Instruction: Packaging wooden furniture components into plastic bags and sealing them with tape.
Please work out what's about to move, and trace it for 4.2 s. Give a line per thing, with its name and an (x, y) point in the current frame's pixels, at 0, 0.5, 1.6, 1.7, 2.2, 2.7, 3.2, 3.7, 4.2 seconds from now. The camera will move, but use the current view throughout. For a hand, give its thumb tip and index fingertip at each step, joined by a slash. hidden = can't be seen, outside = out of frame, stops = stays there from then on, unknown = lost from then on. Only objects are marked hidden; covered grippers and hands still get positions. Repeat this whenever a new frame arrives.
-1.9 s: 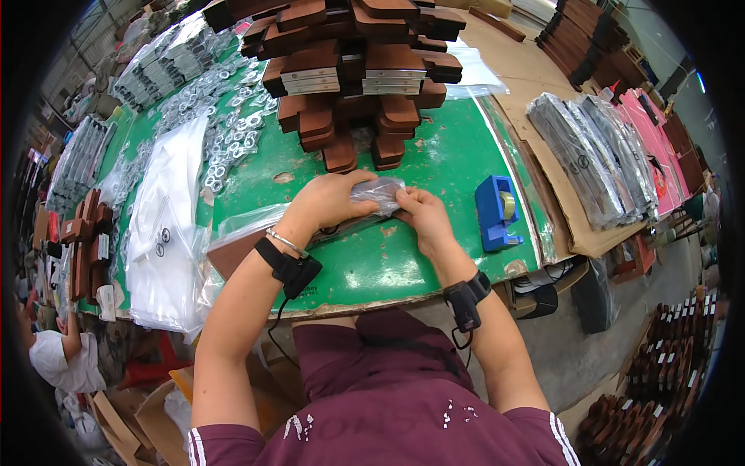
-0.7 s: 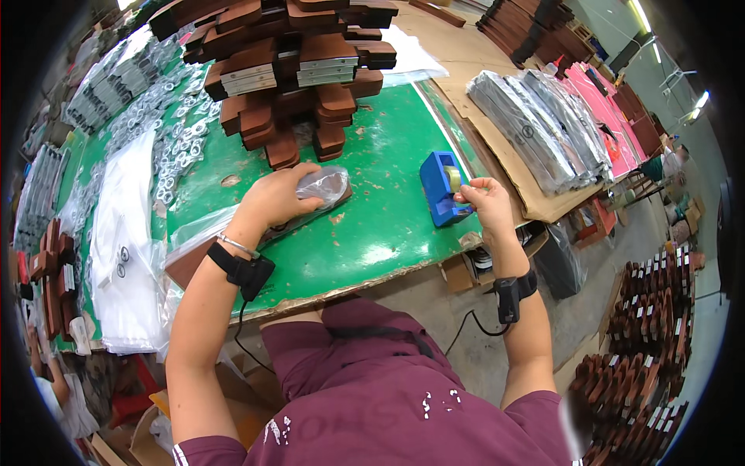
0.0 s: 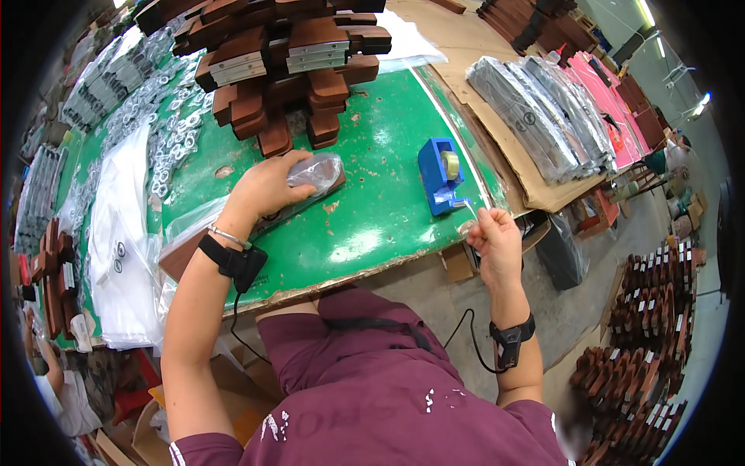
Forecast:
wooden component in clear plastic bag: (254, 211) (254, 211) (249, 213) (245, 211) (261, 215) (256, 211) (316, 209) (317, 216) (288, 230)
strip of clear tape: (470, 214) (456, 221) (332, 188) (328, 187) (326, 173) hidden hidden hidden hidden
left hand: (307, 191)/(305, 156) (310, 189)/(304, 156) (304, 186)/(300, 164) (299, 184)/(297, 163) (285, 173)/(302, 149) (249, 155)/(290, 131) (290, 205)/(257, 140) (233, 268)/(241, 265) (234, 286)/(216, 261)
right hand: (481, 209)/(483, 213) (454, 223)/(456, 229) (331, 188)/(341, 190) (329, 189)/(343, 189) (325, 166)/(370, 168) (321, 202)/(342, 192) (303, 229)/(299, 200) (337, 198)/(324, 181) (318, 224)/(317, 236)

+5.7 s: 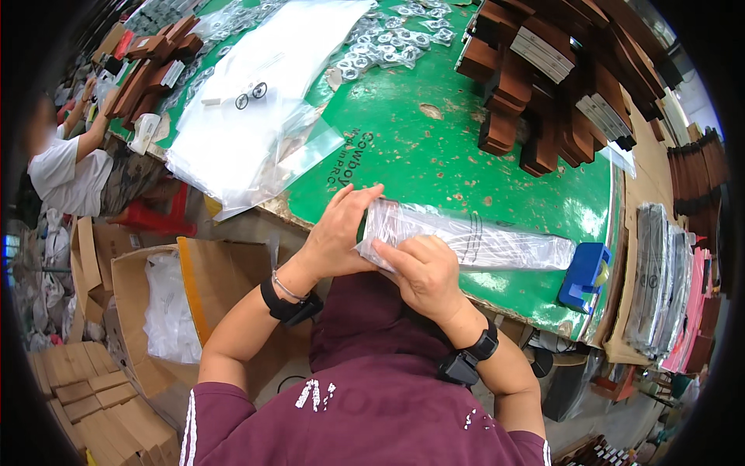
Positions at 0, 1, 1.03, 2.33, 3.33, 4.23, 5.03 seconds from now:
wooden component in clear plastic bag: (468, 241) (488, 206) (490, 207) (486, 185) (490, 188) stops
left hand: (384, 253)/(380, 189) (393, 191)/(392, 184) (392, 187)/(390, 182) (395, 180)/(397, 155) (398, 182)/(407, 166) (396, 167)/(414, 153) (397, 170)/(415, 156)
right hand: (393, 263)/(379, 243) (402, 202)/(394, 188) (400, 200)/(392, 186) (446, 157)/(452, 142) (490, 190)/(490, 175) (494, 220)/(495, 191) (592, 288)/(599, 281)

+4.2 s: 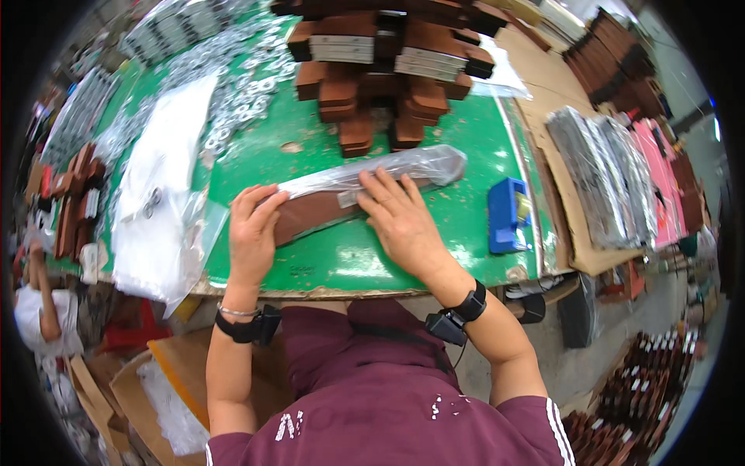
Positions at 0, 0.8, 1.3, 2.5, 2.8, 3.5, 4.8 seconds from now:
wooden component in clear plastic bag: (367, 190) (370, 191) (370, 190) (368, 188) (368, 190) (370, 190) (337, 191)
strip of clear tape: hidden (521, 220) (526, 222) (542, 230) (519, 270) (507, 278) (320, 213)
left hand: (276, 214)/(283, 195) (278, 216)/(285, 198) (275, 211)/(281, 193) (274, 206)/(279, 188) (272, 206)/(280, 188) (281, 208)/(285, 189) (305, 221)/(297, 196)
right hand: (384, 216)/(369, 191) (526, 226)/(533, 215) (532, 225)/(539, 213) (550, 237)/(552, 231) (525, 268)/(529, 264) (505, 277)/(505, 285) (322, 211)/(332, 218)

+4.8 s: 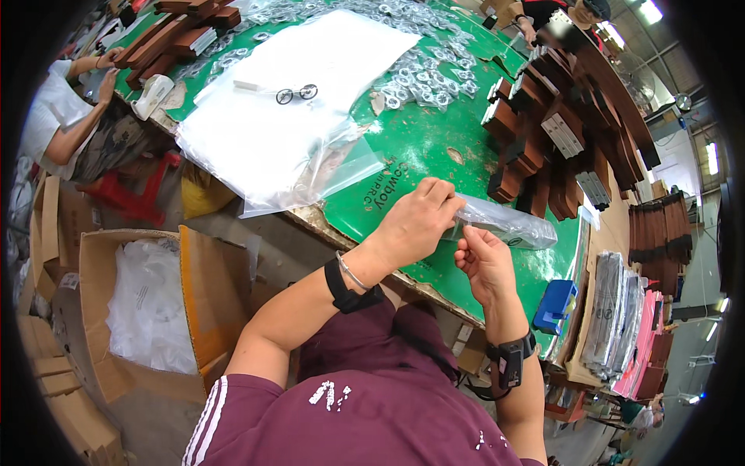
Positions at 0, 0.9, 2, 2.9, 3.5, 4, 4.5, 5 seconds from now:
wooden component in clear plastic bag: (495, 221) (492, 224) (472, 212) (485, 162) (474, 191) (412, 206) (398, 225) (491, 236)
strip of clear tape: (461, 225) (450, 238) hidden hidden hidden hidden hidden hidden
left hand: (448, 224)/(461, 202) (445, 203)/(456, 191) (470, 240)/(499, 204) (505, 176)/(519, 176) (482, 152)/(468, 143) (375, 97)/(426, 106) (374, 108)/(360, 88) (334, 207)/(331, 169)
right hand: (467, 225)/(465, 234) (454, 245)/(466, 258) (494, 247)/(491, 241) (483, 279)/(484, 255) (495, 285)/(459, 282) (450, 290)/(411, 293) (458, 305)/(428, 295) (608, 317)/(602, 275)

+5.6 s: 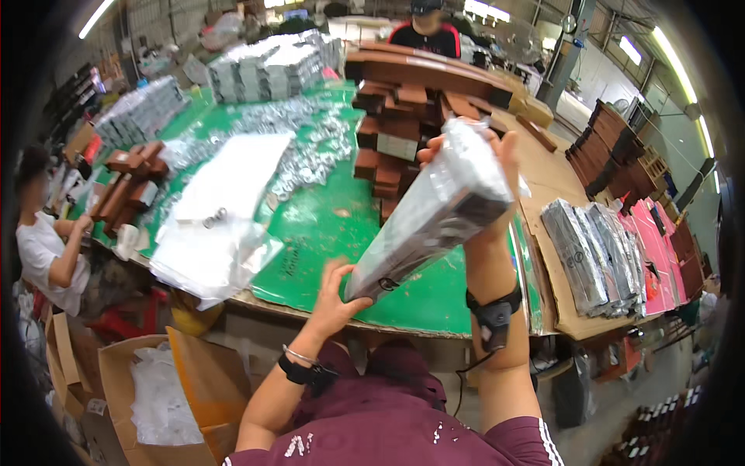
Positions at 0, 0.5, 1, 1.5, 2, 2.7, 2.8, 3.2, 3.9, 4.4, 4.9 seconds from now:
wooden component in clear plastic bag: (425, 221) (417, 190) (330, 225) (481, 229) (669, 253) (630, 246) stops
left hand: (364, 303)/(349, 259) (410, 267)/(356, 166) (332, 254)/(310, 220) (475, 266)/(446, 176) (322, 266)/(329, 258) (257, 299)/(263, 294) (265, 299)/(272, 294) (273, 302)/(277, 297) (292, 299)/(296, 295) (284, 299)/(287, 295) (283, 311)/(286, 305)
right hand: (522, 137)/(458, 125) (429, 181)/(400, 168) (353, 329)/(396, 268) (531, 340)/(523, 306) (658, 314)/(658, 310) (642, 283)/(641, 279) (639, 280)/(649, 290) (610, 264)/(616, 262) (614, 265)/(620, 260) (622, 271)/(632, 270) (627, 291)/(632, 280)

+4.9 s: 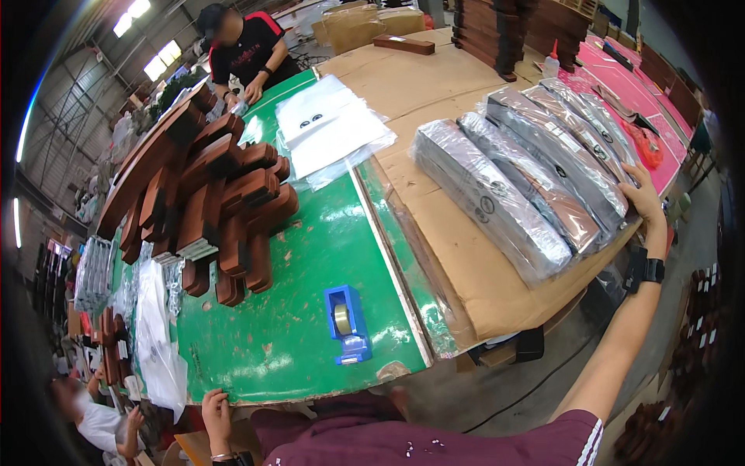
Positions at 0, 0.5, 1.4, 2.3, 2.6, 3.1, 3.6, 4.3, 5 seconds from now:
wooden component in clear plastic bag: (582, 134) (604, 138) (395, 230) stops
empty translucent plastic bag: hidden hidden hidden hidden hidden hidden hidden outside (181, 408)
left hand: (224, 403)/(223, 397) (219, 386)/(219, 383) (225, 384)/(225, 381) (235, 384)/(233, 382) (237, 386)/(235, 383) (199, 386)/(193, 380) (178, 383)/(164, 376) outside (203, 418)/(197, 413)
right hand: (621, 187)/(623, 165) (641, 184)/(649, 195) (603, 200)/(624, 205) (574, 208)/(581, 212) (568, 219)/(577, 216) (436, 276)/(432, 234) (276, 447)/(258, 426) (257, 426)/(246, 411) (183, 154)/(201, 134)

